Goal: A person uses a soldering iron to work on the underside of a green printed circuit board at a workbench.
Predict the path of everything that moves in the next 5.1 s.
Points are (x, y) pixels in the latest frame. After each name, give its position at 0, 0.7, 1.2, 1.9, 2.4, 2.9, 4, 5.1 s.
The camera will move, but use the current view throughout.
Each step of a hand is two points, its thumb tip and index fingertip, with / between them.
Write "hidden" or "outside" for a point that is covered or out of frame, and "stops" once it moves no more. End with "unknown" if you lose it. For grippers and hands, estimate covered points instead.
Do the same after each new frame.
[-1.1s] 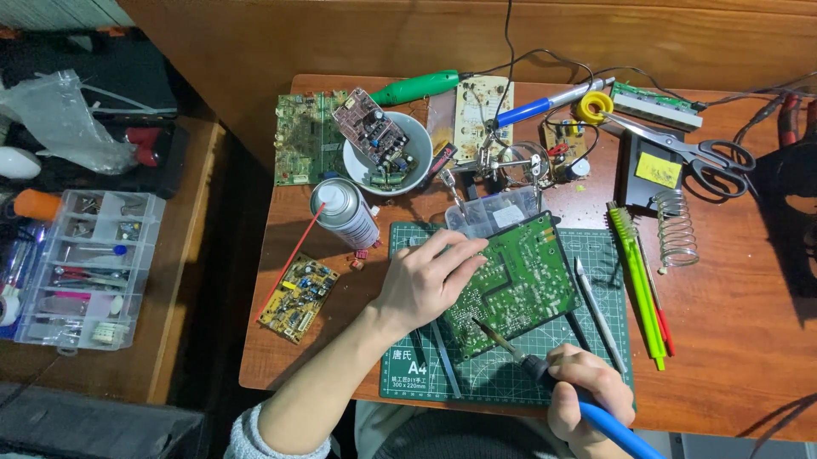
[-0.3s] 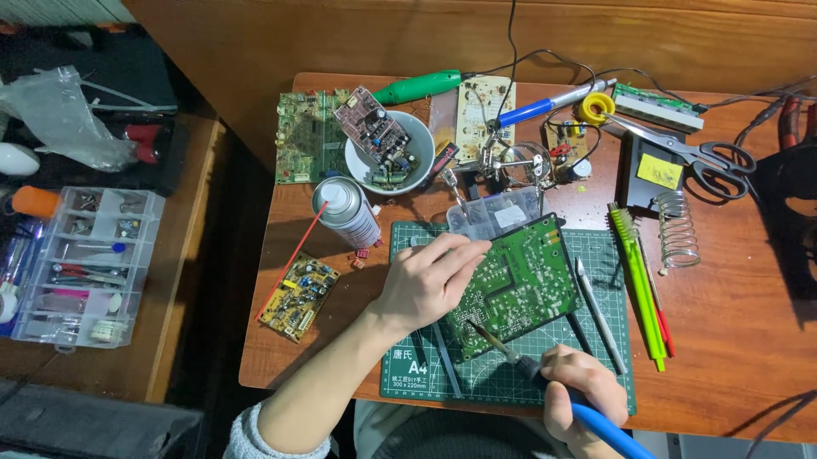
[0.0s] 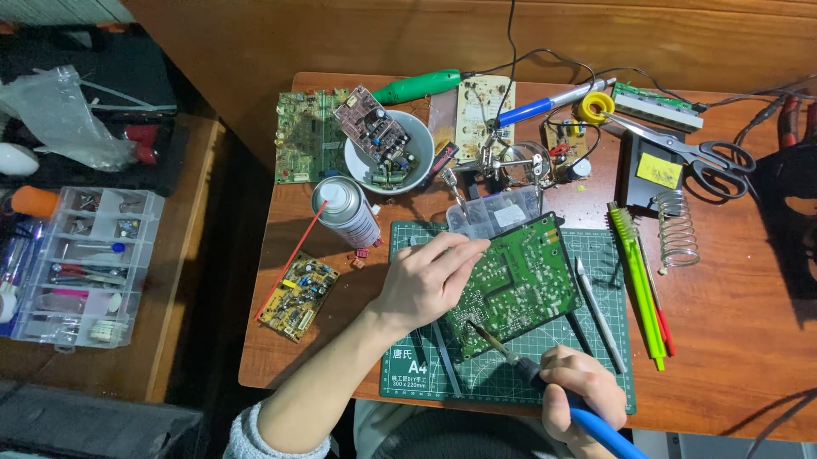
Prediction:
blue-handled soldering iron: (546, 386) (547, 388) (548, 388) (557, 396) stops
right hand: (548, 383)/(543, 380) (548, 388)/(541, 385) (553, 384)/(547, 386) (564, 395)/(554, 390) (569, 398)/(557, 397) (562, 395)/(550, 395) (570, 388)/(563, 390) (566, 390)/(560, 395)

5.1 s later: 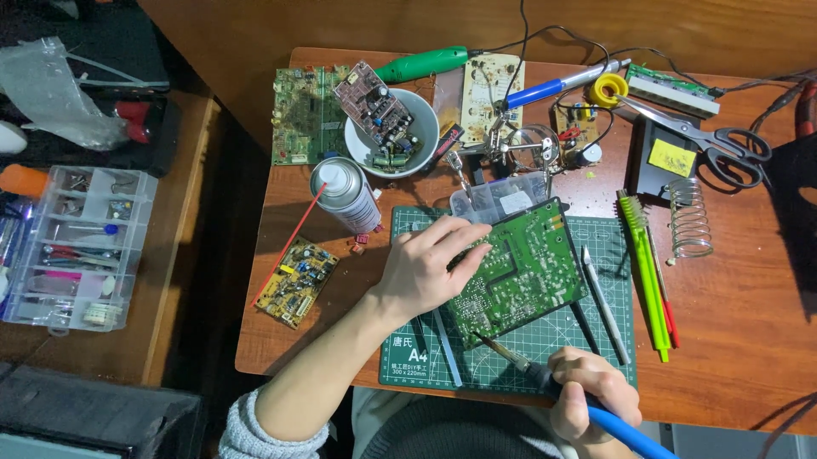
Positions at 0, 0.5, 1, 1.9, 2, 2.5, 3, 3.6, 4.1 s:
right hand: (570, 381)/(564, 385) (571, 379)/(561, 383) (578, 382)/(570, 383) (571, 384)/(560, 383) (571, 385)/(560, 382) (575, 391)/(564, 387) (577, 390)/(564, 390) (569, 390)/(558, 387) (584, 393)/(571, 394)

